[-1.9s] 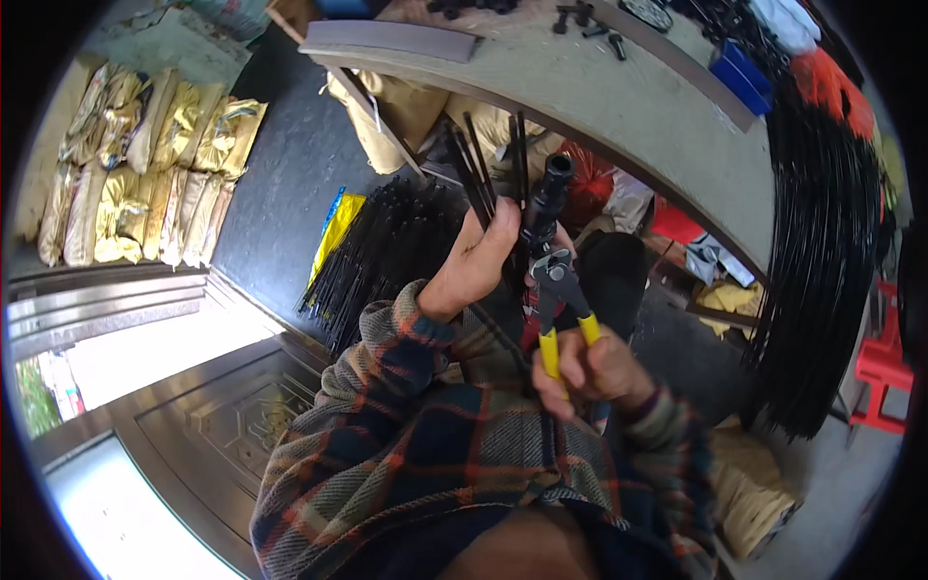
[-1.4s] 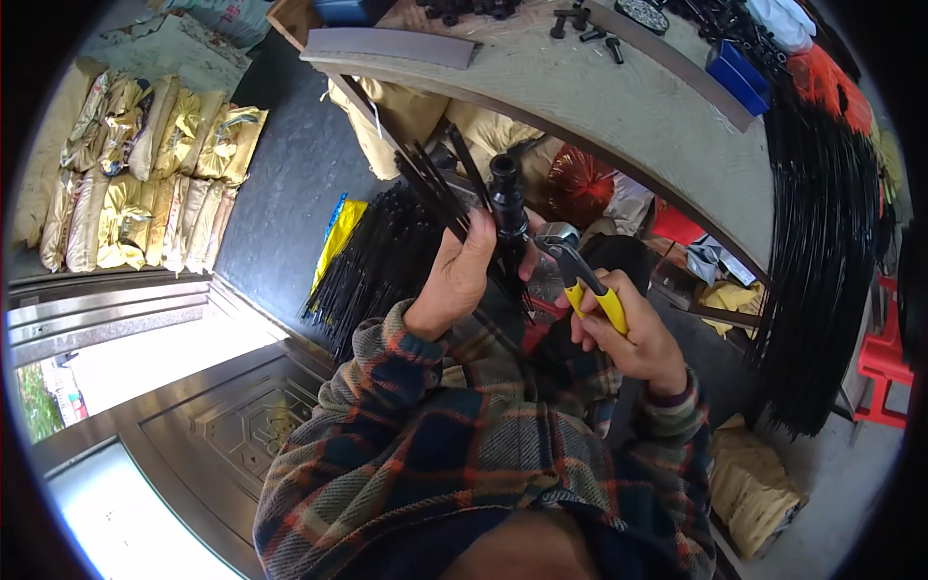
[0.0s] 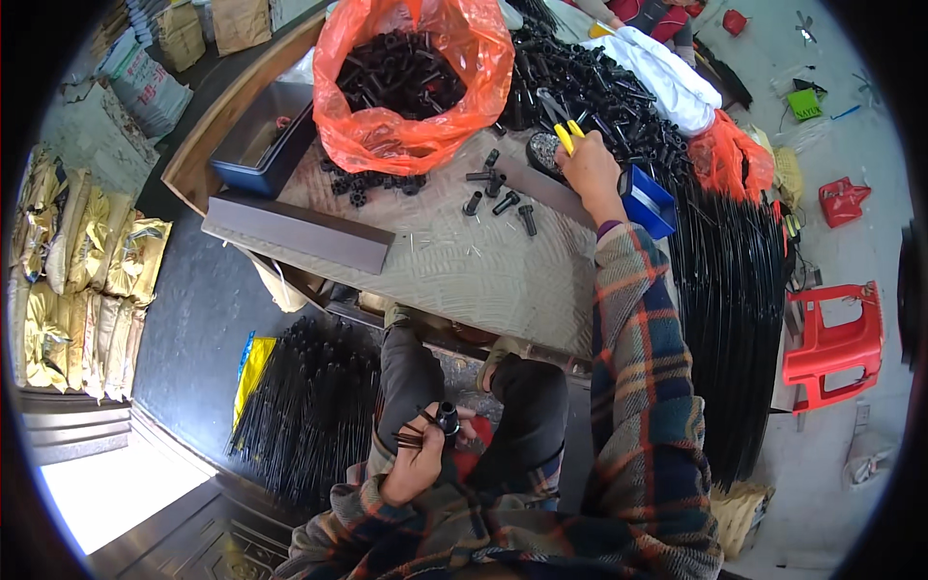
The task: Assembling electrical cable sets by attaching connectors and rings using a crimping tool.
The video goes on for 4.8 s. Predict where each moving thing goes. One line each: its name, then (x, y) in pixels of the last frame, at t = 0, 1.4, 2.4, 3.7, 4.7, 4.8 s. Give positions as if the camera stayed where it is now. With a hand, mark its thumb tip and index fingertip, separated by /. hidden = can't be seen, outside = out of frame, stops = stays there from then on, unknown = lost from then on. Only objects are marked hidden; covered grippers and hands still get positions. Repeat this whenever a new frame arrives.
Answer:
yellow-handled crimping pliers: (561, 123) (612, 500) (611, 495) (538, 487) (543, 501) (542, 500)
bundle of black rods with plastic connector: (438, 426) (500, 547) (497, 536) (453, 509) (447, 516) (447, 515)
left hand: (439, 422)/(468, 416) (503, 567)/(522, 521) (494, 561)/(516, 511) (462, 536)/(481, 479) (456, 546)/(481, 489) (454, 543)/(481, 488)
right hand: (557, 152)/(577, 147) (527, 552)/(526, 526) (522, 537)/(524, 515) (585, 470)/(580, 447) (577, 518)/(565, 508) (577, 517)/(565, 506)

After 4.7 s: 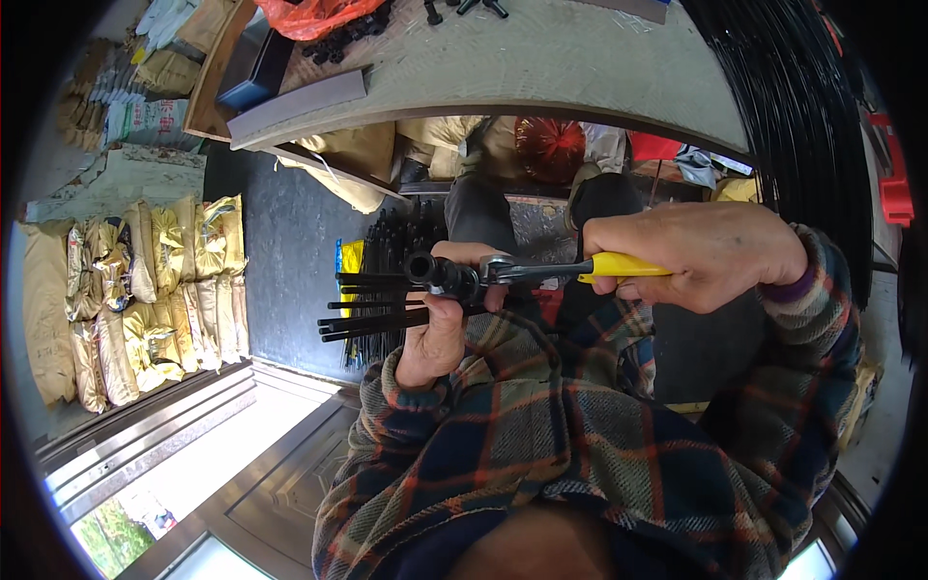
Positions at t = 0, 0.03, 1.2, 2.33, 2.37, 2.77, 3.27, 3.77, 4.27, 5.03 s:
yellow-handled crimping pliers: (573, 268) (573, 267) (379, 271) (374, 278) (377, 279) (394, 283) (400, 282) (413, 283) (457, 277) (491, 257)
bundle of black rods with plastic connector: (432, 283) (432, 283) (276, 305) (332, 298) (336, 295) (354, 300) (355, 306) (363, 313) (348, 294) (393, 279)
left hand: (425, 309)/(493, 260) (424, 307)/(493, 259) (271, 372)/(310, 283) (373, 342)/(361, 273) (379, 341)/(362, 273) (390, 328)/(382, 278) (383, 340)/(383, 288) (400, 337)/(392, 296) (321, 336)/(412, 261) (369, 316)/(441, 264)
right hand: (629, 299)/(607, 278) (630, 297)/(606, 275) (447, 249)/(426, 225) (447, 242)/(423, 230) (450, 241)/(425, 230) (463, 247)/(436, 233) (461, 246)/(445, 236) (475, 249)/(445, 240) (531, 283)/(488, 268) (565, 265)/(544, 248)

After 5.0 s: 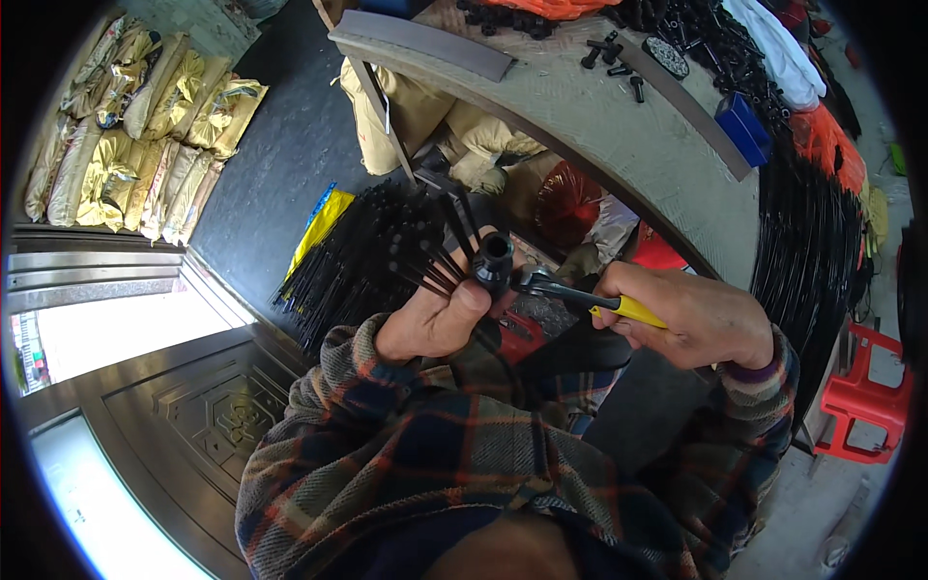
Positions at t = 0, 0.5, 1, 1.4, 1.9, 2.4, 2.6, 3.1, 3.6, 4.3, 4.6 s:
yellow-handled crimping pliers: (587, 299) (671, 159) (693, 171) stops
bundle of black rods with plastic connector: (481, 267) (490, 249) (637, 288) (596, 289) (585, 273) (556, 228) (553, 228) (627, 209) (672, 265) (666, 259) (651, 249)
small black plastic ring cap: hidden hidden hidden hidden hidden hidden hidden (661, 176) (696, 240) (692, 243) (685, 234)
left hand: (461, 292)/(514, 275) (524, 265)/(516, 242) (510, 193)/(536, 215) (610, 311)/(624, 255) (592, 277)/(594, 258) (570, 240)/(576, 231) (568, 246)/(577, 236) (648, 226)/(649, 202) (682, 280)/(689, 257) (685, 278)/(689, 256) (665, 268)/(671, 241)
right hand: (617, 331)/(605, 309) (659, 189)/(676, 167) (721, 326)/(702, 296) (535, 297)/(529, 292) (595, 273)/(606, 276) (549, 49)/(546, 37) (537, 44)/(538, 33) (683, 174)/(677, 168) (711, 246)/(708, 231) (697, 257)/(713, 245) (677, 257)/(703, 235)

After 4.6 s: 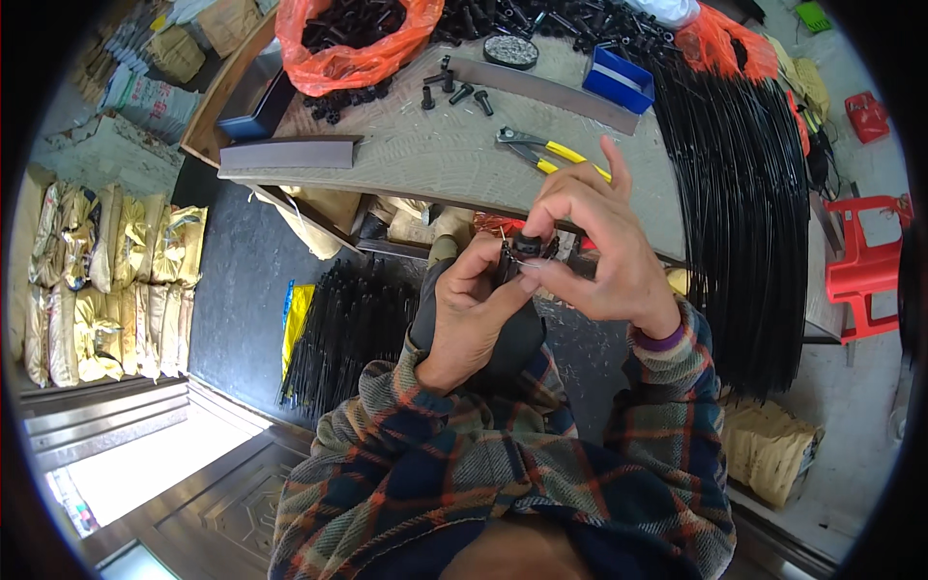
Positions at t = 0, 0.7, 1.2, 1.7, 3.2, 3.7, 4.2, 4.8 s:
bundle of black rods with plastic connector: (510, 270) (507, 288) (480, 321) (455, 367) (426, 360) (455, 364) (453, 348) (421, 332)
small black plastic ring cap: (528, 245) (522, 274) (481, 308) (455, 359) (418, 358) (448, 364) (450, 342) (418, 326)
left hand: (533, 280)/(529, 252) (521, 301)/(512, 254) (478, 324)/(473, 293) (442, 375)/(458, 345) (440, 371)/(433, 329) (483, 387)/(475, 358) (468, 361)/(471, 338) (402, 350)/(446, 335)
right hand: (531, 270)/(545, 238) (535, 278)/(539, 269) (490, 338)/(500, 322) (455, 379)/(471, 350) (451, 352)/(443, 335) (467, 359)/(454, 346) (486, 315)/(495, 281) (566, 194)/(572, 202)

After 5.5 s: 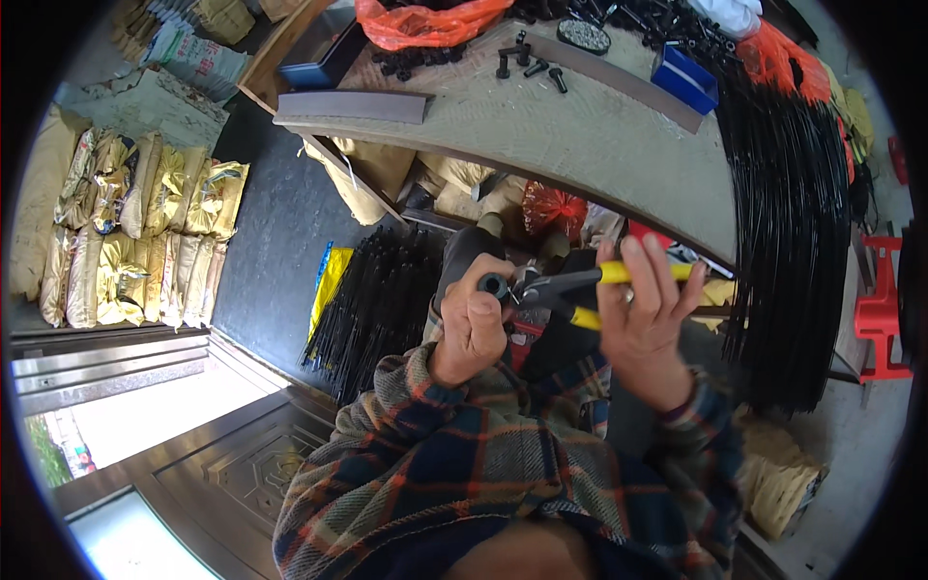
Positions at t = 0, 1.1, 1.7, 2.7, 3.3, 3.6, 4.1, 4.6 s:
yellow-handled crimping pliers: (583, 293) (604, 384) (587, 327) (608, 252) (596, 20) (611, 9) (613, 168) (580, 270)
bundle of black rods with plastic connector: (496, 291) (531, 361) (520, 327) (512, 242) (485, 253) (481, 241) (499, 238) (538, 297)
small black plastic ring cap: (492, 286) (529, 359) (517, 324) (512, 236) (485, 249) (481, 237) (499, 235) (537, 291)
left hand: (485, 304)/(511, 277) (534, 422)/(580, 350) (539, 359)/(552, 299) (487, 228)/(546, 241) (472, 247)/(523, 248) (463, 232)/(516, 240) (463, 229)/(533, 239) (528, 295)/(560, 278)
right hand: (611, 274)/(603, 260) (643, 429)/(609, 398) (620, 338)/(600, 301) (621, 293)/(592, 325) (600, 42)/(617, 38) (609, 31)/(617, 31) (535, 243)/(545, 239) (584, 288)/(592, 274)

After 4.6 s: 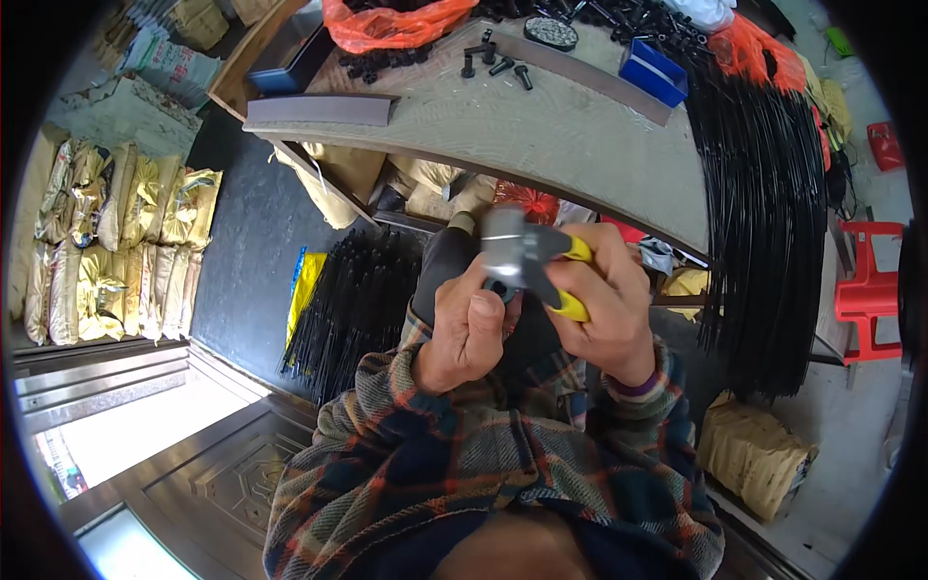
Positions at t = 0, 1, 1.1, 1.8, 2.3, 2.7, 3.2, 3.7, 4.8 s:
yellow-handled crimping pliers: (539, 264) (591, 235) (588, 229) (550, 289) (552, 281) (548, 284) (580, 310) (641, 168) (632, 162)
bundle of black rods with plastic connector: (499, 293) (479, 291) (475, 289) (457, 282) (452, 287) (462, 282) (477, 296) (233, 321) hidden
small black plastic ring cap: (497, 287) (477, 285) (474, 283) (455, 277) (449, 283) (461, 278) (474, 292) (138, 339) hidden
left hand: (487, 292)/(521, 273) (459, 288)/(496, 272) (458, 287)/(494, 270) (430, 287)/(481, 268) (433, 297)/(479, 256) (442, 282)/(497, 261) (456, 303)/(512, 289) (133, 359)/(146, 305) (461, 294)/(456, 266)
right hand: (545, 281)/(551, 267) (492, 299)/(500, 285) (489, 298)/(497, 284) (582, 288)/(558, 259) (596, 274)/(587, 251) (583, 293)/(568, 274) (609, 335)/(593, 321) (641, 179)/(646, 159) (701, 175)/(721, 165)

